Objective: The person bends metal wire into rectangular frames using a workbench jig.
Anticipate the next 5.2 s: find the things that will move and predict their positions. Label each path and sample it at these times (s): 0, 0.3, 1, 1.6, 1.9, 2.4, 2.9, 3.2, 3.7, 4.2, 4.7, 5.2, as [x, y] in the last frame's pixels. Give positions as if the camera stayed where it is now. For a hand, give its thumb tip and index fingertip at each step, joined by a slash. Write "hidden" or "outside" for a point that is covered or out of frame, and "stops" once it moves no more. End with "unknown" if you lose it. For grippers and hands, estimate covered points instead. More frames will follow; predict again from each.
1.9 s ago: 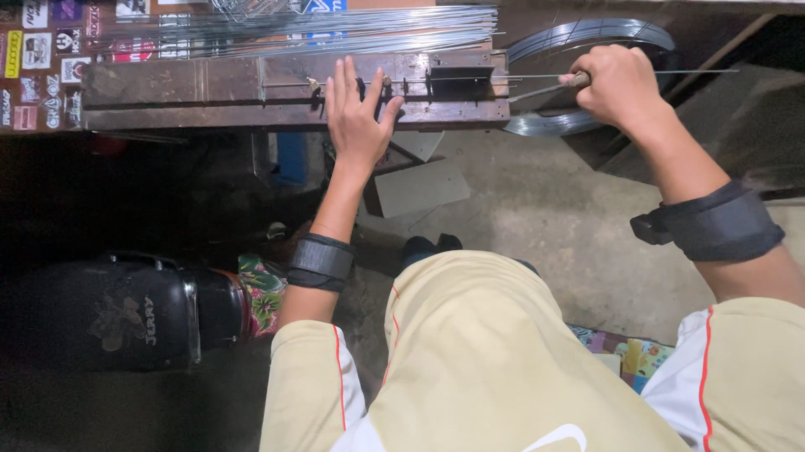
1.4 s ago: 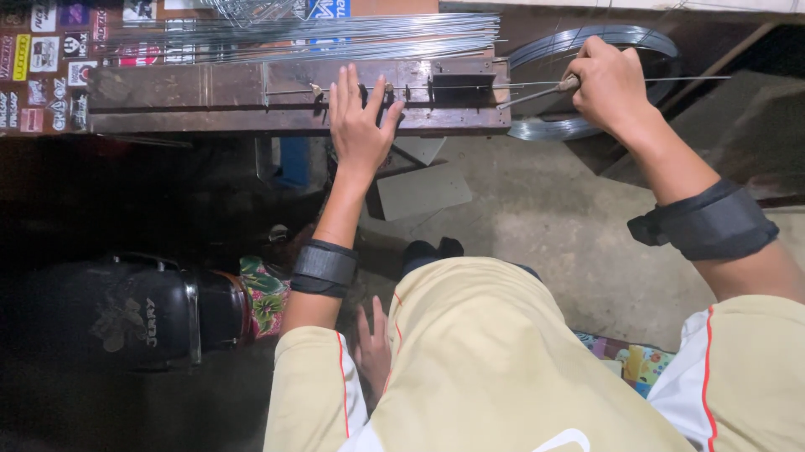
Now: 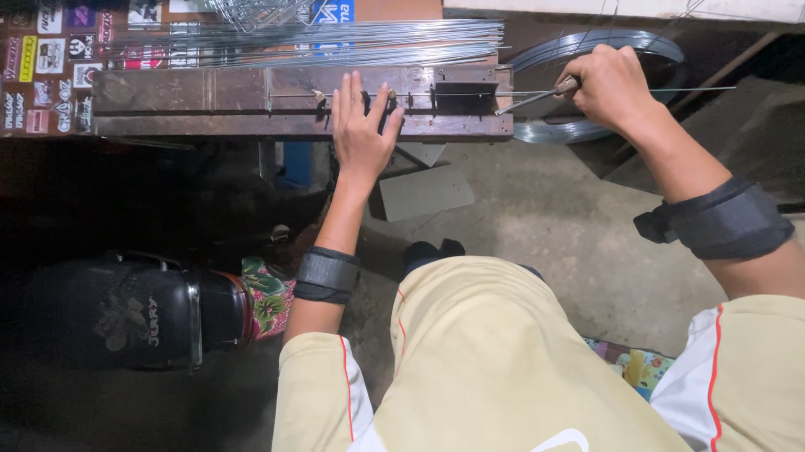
metal bending tool with handle: [550, 94] [549, 96] [547, 91] [553, 66] [541, 63] [513, 41] [510, 49] [518, 59] [531, 76] [537, 86] [532, 92] [529, 94]
single silver wire rod: [503, 93] [503, 92] [500, 95] [499, 95] [499, 96] [497, 100] [498, 102] [499, 101] [501, 101] [499, 95] [491, 89] [484, 89]
right hand: [571, 85]/[566, 90] [572, 86]/[568, 93] [571, 92]/[572, 85] [564, 73]/[594, 50] [549, 63]/[579, 36] [515, 56]/[519, 19] [520, 51]/[516, 30] [526, 58]/[531, 38] [536, 76]/[546, 55] [539, 87]/[559, 79] [537, 94]/[561, 87] [531, 93]/[559, 98]

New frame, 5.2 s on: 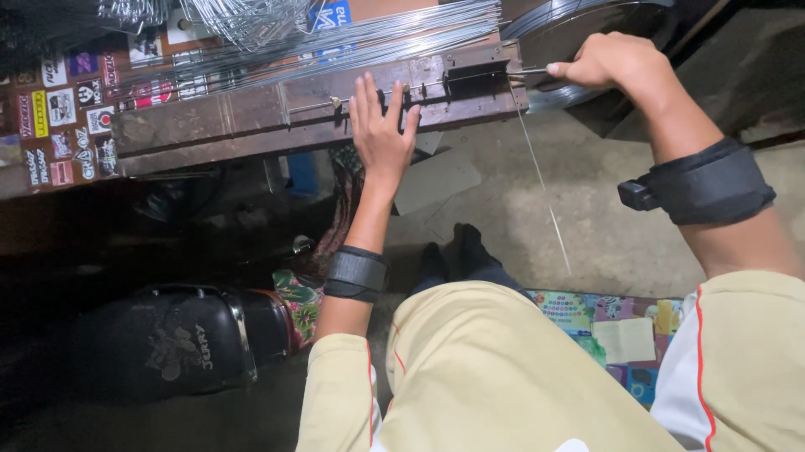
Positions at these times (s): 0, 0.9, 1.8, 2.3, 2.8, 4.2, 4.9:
metal bending tool with handle: [547, 70] [542, 70] [539, 61] [514, 115] [525, 112] [532, 43] [530, 43]
single silver wire rod: [507, 75] [501, 69] [496, 64] [496, 65] [502, 55] [418, 66] [420, 81]
left hand: [415, 107]/[399, 81] [413, 103]/[395, 74] [408, 103]/[392, 74] [408, 102]/[393, 71] [378, 89]/[364, 53] [410, 151]/[401, 120] [425, 113]/[414, 78]
right hand: [551, 70]/[578, 70] [544, 71]/[582, 75] [541, 64]/[581, 65] [510, 131]/[533, 130] [511, 120]/[519, 117] [556, 45]/[552, 40] [529, 54]/[548, 46]

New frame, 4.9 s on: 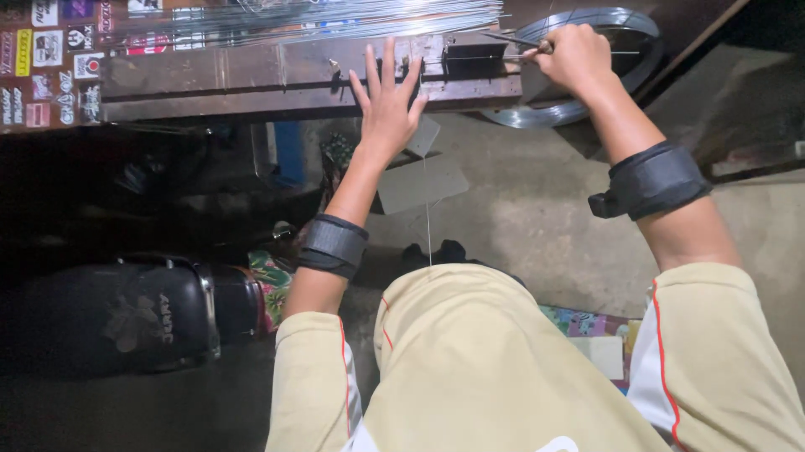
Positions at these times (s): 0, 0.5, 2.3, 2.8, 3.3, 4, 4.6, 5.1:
metal bending tool with handle: [531, 44] [550, 44] hidden hidden hidden [531, 45] [531, 54] [531, 59]
right hand: [529, 54]/[547, 50] [551, 52]/[568, 43] unknown

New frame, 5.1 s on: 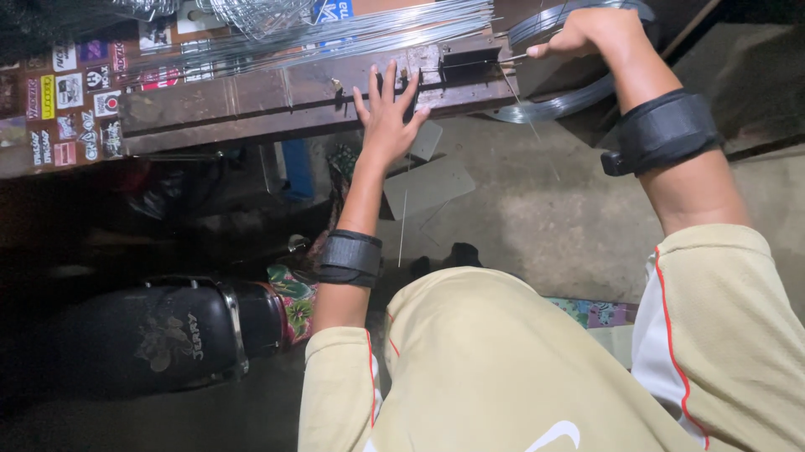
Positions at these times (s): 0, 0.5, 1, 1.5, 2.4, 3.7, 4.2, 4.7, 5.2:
metal bending tool with handle: [528, 54] [527, 60] [526, 60] [525, 62] [526, 68] [526, 70] [564, 32] [507, 100] [515, 73]
left hand: [428, 113]/[418, 77] [427, 115]/[415, 77] [426, 114]/[415, 77] [426, 115]/[415, 78] [426, 115]/[415, 78] [427, 115]/[416, 78] [412, 118]/[405, 90] [411, 125]/[408, 117] [410, 108]/[415, 113]
right hand: [531, 56]/[559, 35] [528, 61]/[553, 52] [527, 61]/[566, 61] [526, 63]/[565, 68] [528, 70]/[563, 75] [528, 72]/[566, 88] [547, 53]/[586, 51] [504, 121]/[506, 123] [510, 106]/[504, 110]

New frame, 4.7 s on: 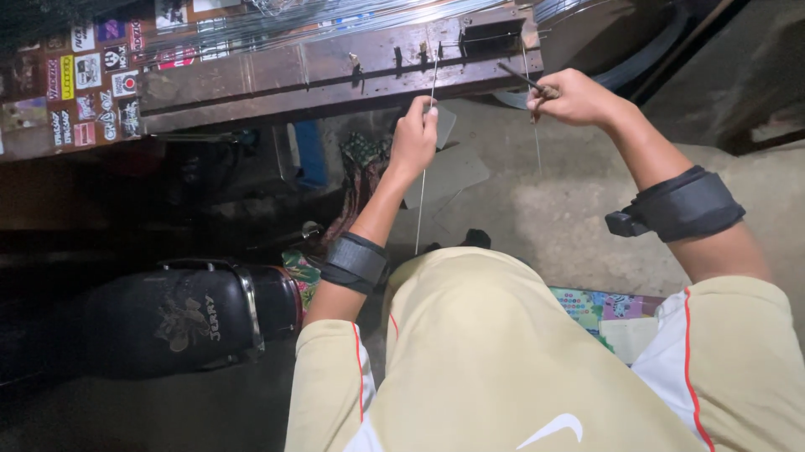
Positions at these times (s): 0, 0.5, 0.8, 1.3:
metal bending tool with handle: [535, 85] [547, 56] [548, 55] [547, 63]
left hand: [435, 111]/[431, 102] [435, 93]/[439, 98] stops
right hand: [531, 107]/[532, 110] [539, 91]/[533, 95] stops

